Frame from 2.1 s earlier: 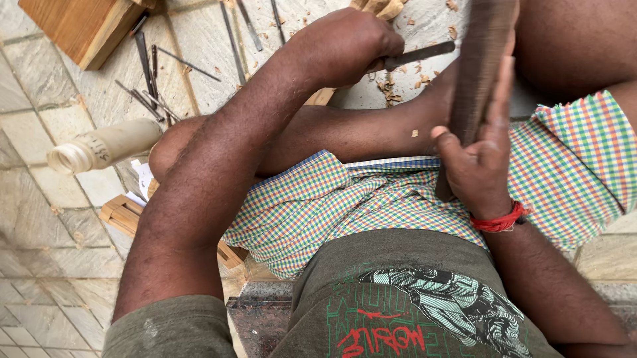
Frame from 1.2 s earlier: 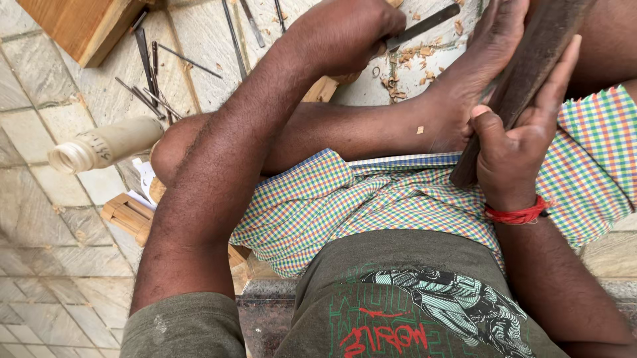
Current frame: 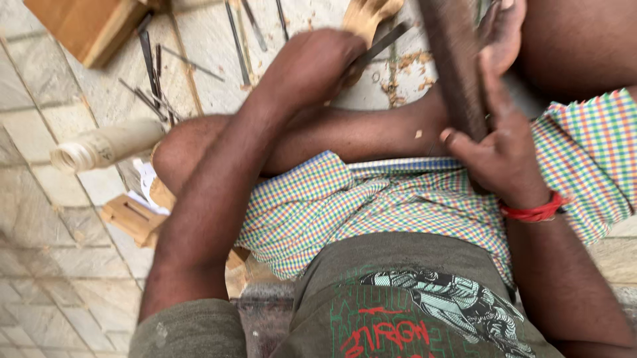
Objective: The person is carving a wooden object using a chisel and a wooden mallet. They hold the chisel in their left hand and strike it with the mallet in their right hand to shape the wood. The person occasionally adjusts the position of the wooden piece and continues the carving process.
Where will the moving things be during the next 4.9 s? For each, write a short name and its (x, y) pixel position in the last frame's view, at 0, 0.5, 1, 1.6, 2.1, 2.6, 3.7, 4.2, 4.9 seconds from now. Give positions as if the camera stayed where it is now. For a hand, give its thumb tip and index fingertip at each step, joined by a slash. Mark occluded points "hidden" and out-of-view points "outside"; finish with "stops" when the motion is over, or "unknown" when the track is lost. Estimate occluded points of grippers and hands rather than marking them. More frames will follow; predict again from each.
dark wooden mallet: (456, 70) (466, 70) (477, 67) (476, 61) (447, 34) (344, 8) (325, 26) (334, 28) (325, 33)
wide flat chisel: (378, 47) (319, 26) (332, 37) (371, 22) (338, 51) (345, 48) (348, 61) (350, 67) (338, 69)
carved wooden paw-shaped leg: (364, 22) (359, 33) (361, 59) stops
left hand: (348, 65)/(350, 66) (339, 77)/(309, 53) (341, 48)/(334, 62) (383, 41)/(376, 30) (363, 55)/(352, 54) (364, 59)/(352, 56) (363, 67)/(347, 67) (361, 69)/(349, 69) (357, 75)/(347, 77)
right hand: (447, 140)/(485, 60) (450, 114)/(484, 51) (463, 113)/(494, 50) (465, 101)/(495, 37) (421, 75)/outside (392, 35)/outside (369, 52)/(362, 20) (379, 50)/(370, 18) (374, 61)/(358, 26)

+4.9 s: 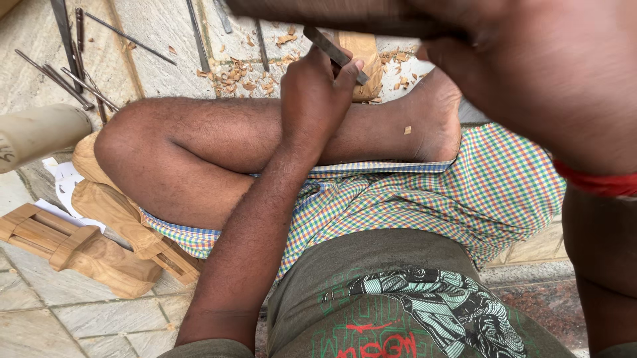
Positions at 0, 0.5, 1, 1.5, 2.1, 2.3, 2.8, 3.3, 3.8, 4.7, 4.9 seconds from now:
dark wooden mallet: (373, 14) (380, 21) (401, 41) (531, 56) (543, 62) (526, 66) (493, 98) (504, 77) (505, 77) (496, 89) (560, 69)
wide flat chisel: (334, 54) (328, 69) (335, 98) (373, 55) (382, 56) (388, 63) (381, 67) (375, 71) (370, 74) (342, 98) (354, 85)
left hand: (358, 63)/(343, 64) (351, 74)/(337, 76) (361, 98)/(348, 99) (394, 62)/(385, 55) (400, 66)/(392, 55) (402, 72)/(397, 52) (381, 84)/(378, 86) (381, 75)/(368, 79) (384, 80)/(374, 74) (367, 92)/(359, 91) (370, 79)/(367, 75)
right hand: (431, 56)/(421, 12) (433, 63)/outside (458, 75)/outside (524, 124)/(574, 50) (532, 129)/(587, 57) (520, 137)/(588, 67) (530, 143)/(578, 99) (529, 142)/(602, 95) (528, 143)/(598, 92) (532, 134)/(582, 81) (547, 125)/(626, 75)

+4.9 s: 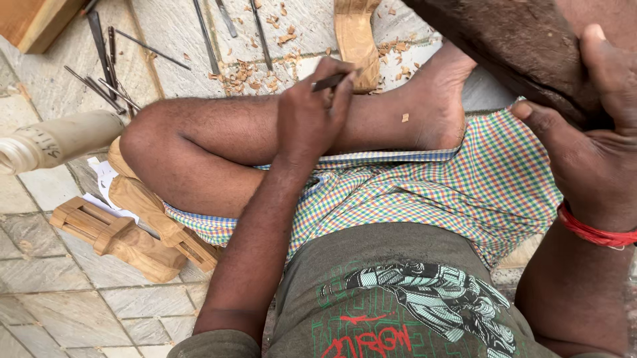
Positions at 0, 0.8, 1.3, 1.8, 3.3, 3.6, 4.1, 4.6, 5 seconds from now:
dark wooden mallet: (518, 50) (464, 55) (411, 105) (459, 68) (519, 50) (529, 50) (517, 48) (522, 48) (528, 48)
wide flat chisel: (332, 81) (345, 89) (336, 79) (328, 70) (344, 91) (350, 55) (351, 55) (318, 87) (356, 92)
left hand: (347, 74)/(345, 71) (360, 84)/(353, 79) (360, 85)/(357, 80) (348, 69)/(339, 67) (361, 84)/(357, 82) (374, 53)/(367, 48) (379, 55)/(373, 55) (341, 88)/(341, 87) (364, 78)/(371, 76)
right hand: (515, 109)/(579, 50) (493, 125)/(544, 63) (465, 132)/(472, 89) (490, 126)/(539, 72) (520, 116)/(585, 55) (524, 118)/(600, 58) (524, 114)/(587, 60) (523, 112)/(591, 56) (527, 115)/(597, 56)

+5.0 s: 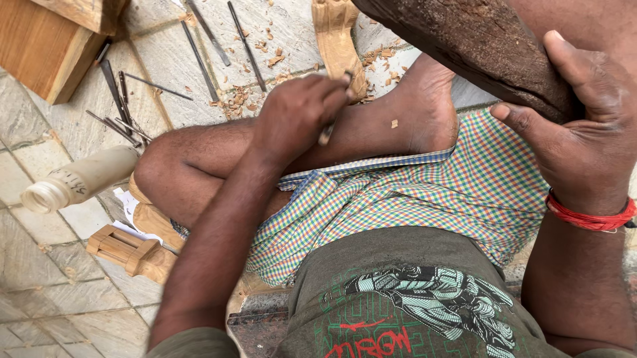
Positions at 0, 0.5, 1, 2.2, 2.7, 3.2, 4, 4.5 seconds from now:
dark wooden mallet: (483, 50) (483, 47) (489, 53) (613, 57) (595, 158) (588, 162) outside (507, 145)
wide flat chisel: (335, 109) (340, 109) (329, 131) (259, 43) (241, 43) (215, 60) (220, 52) (220, 52)
thin metal chisel: (247, 47) (247, 47) (247, 47) (247, 47) (247, 47) (247, 47) (267, 61) (335, 141)
left hand: (341, 96)/(347, 93) (335, 102)/(343, 96) (327, 121)/(328, 116) (258, 66)/(246, 62) (253, 64)/(239, 61) (236, 52)/(223, 65) (281, 69)/(275, 50) (346, 115)/(345, 110)
right hand: (498, 113)/(550, 50) (506, 113)/(556, 50) (501, 115)/(556, 54) (589, 111)/(604, 93) (636, 124)/(596, 119) (630, 83)/(593, 85) outside/(635, 90) (506, 155)/(553, 130)

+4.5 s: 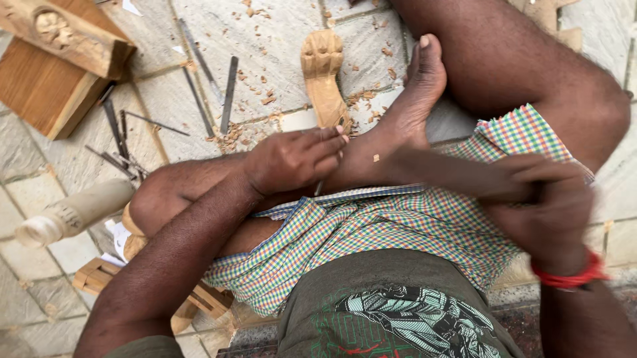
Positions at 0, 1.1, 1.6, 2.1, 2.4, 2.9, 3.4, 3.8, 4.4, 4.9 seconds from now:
dark wooden mallet: (478, 179) (385, 210) (387, 205) (385, 208) (389, 173) (482, 110) (421, 84) (401, 59) (448, 50) (429, 61)
thin metal chisel: (324, 175) (324, 173) (324, 177) (326, 156) (315, 85) (324, 71) (325, 73) (329, 73) (336, 75) (342, 75)
left hand: (334, 151)/(334, 147) (330, 158)/(336, 150) (329, 156)/(336, 149) (325, 158)/(334, 150) (338, 100)/(332, 85) (338, 84)/(334, 67) (340, 84)/(333, 70) (343, 82)/(335, 70) (349, 85)/(343, 68) (353, 87)/(348, 73)
right hand: (478, 188)/(514, 167) (388, 208)/(381, 191) (391, 201)/(380, 177) (395, 208)/(373, 181) (409, 201)/(426, 172) (452, 161)/(491, 86) (420, 135)/(441, 48) (410, 90)/(419, 44) (415, 73)/(427, 61) (423, 85)/(435, 54)

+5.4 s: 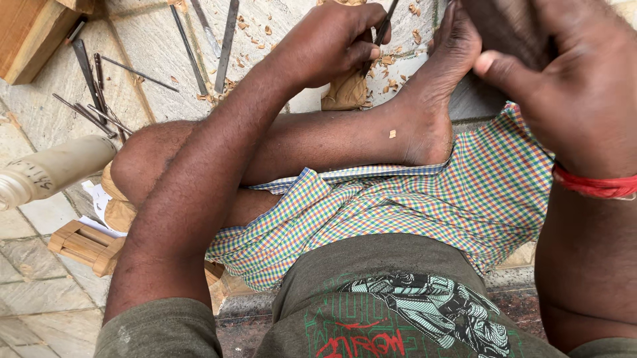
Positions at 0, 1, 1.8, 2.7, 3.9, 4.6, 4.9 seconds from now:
dark wooden mallet: (508, 32) (527, 75) (490, 54) (503, 64) (494, 69) (498, 76) (497, 74)
thin metal chisel: (382, 28) (375, 25) (374, 28) (376, 31) (391, 33) (412, 35) (412, 35)
left hand: (383, 52)/(382, 38) (363, 43)/(375, 25) (365, 48)/(373, 28) (365, 48)/(375, 31) (372, 43)/(390, 24) (384, 53)/(391, 41) (378, 56)/(388, 44)
right hand: (479, 71)/(501, 3) (513, 98)/(552, 35) (469, 92)/(520, 7) (473, 95)/(524, 18) (469, 98)/(514, 24) (466, 102)/(520, 31) (464, 98)/(521, 37)

